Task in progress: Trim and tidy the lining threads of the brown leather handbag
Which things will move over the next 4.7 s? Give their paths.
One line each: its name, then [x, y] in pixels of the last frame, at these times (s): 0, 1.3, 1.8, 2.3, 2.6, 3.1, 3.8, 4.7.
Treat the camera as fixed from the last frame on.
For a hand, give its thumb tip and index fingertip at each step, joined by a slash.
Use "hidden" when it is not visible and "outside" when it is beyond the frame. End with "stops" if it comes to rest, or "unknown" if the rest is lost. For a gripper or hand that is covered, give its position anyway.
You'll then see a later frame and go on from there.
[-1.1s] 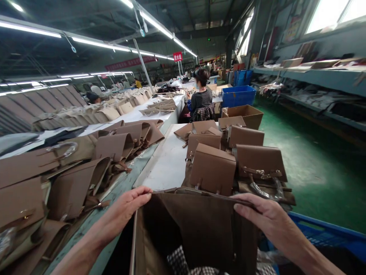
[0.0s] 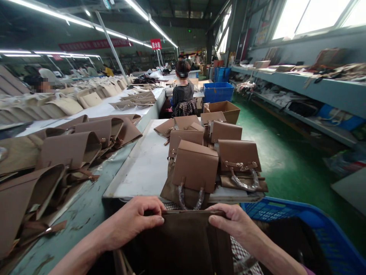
brown handbag with olive lining: [177, 244] [177, 258] [180, 257] [181, 255] [182, 256] [176, 254] [176, 248] [178, 246]
left hand: [163, 219]/[157, 227] [166, 248]/[170, 256] [173, 254]/[177, 256] [170, 228]/[171, 228] [169, 231]/[169, 238] [155, 256]/[156, 264] [157, 243]/[157, 233] [164, 218]/[162, 228]
right hand: [209, 218]/[202, 215] [206, 242]/[198, 235] [204, 242]/[196, 234] [206, 243]/[197, 233] [206, 238]/[197, 233] [201, 240]/[194, 233] [203, 230]/[198, 225] [206, 227]/[198, 224]

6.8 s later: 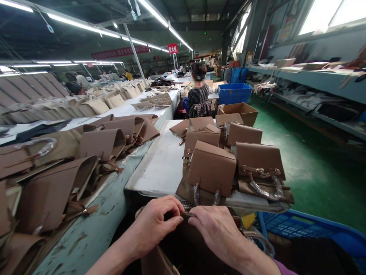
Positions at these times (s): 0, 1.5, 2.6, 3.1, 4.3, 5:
brown handbag with olive lining: [186, 247] [183, 250] [189, 250] [173, 251] [176, 252] [175, 257]
left hand: [179, 219]/[176, 226] [174, 220]/[171, 229] [176, 219]/[174, 228] [162, 224]/[159, 229] [160, 219]/[155, 231] [158, 223]/[155, 234]
right hand: [193, 219]/[195, 224] [194, 222]/[197, 223] [194, 220]/[196, 229] [182, 221]/[177, 219] [186, 222]/[187, 231] [171, 226]/[177, 235]

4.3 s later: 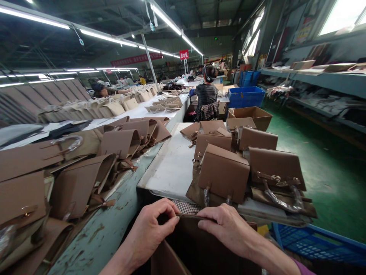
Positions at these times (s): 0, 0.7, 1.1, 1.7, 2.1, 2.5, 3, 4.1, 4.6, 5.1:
brown handbag with olive lining: [193, 251] [192, 255] [187, 253] [183, 255] [184, 258] [184, 257] [197, 250] [201, 254] stops
left hand: [177, 216]/[173, 227] [175, 220]/[173, 230] [165, 225]/[164, 225] [164, 228]/[166, 229] [168, 227]/[171, 232] [170, 220]/[166, 231] [158, 224]/[159, 218] [158, 219]/[160, 223] [159, 220]/[158, 222] [159, 219]/[158, 226]
right hand: [202, 223]/[203, 231] [187, 224]/[193, 234] [181, 225]/[175, 225] [182, 222]/[178, 227] [182, 223]/[181, 229] [183, 223]/[179, 227] [184, 214]/[178, 216] [186, 215]/[181, 217] [185, 215]/[180, 217] [179, 223]/[172, 215]

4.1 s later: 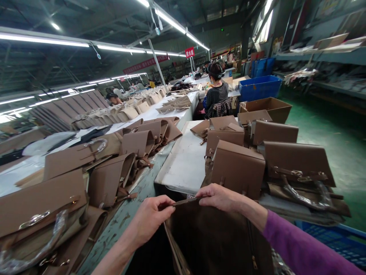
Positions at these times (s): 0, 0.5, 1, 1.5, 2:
right hand: [201, 205]/[196, 207] [200, 205]/[195, 207] [194, 211]/[188, 205] [187, 209]/[186, 210] [186, 212]/[183, 215]

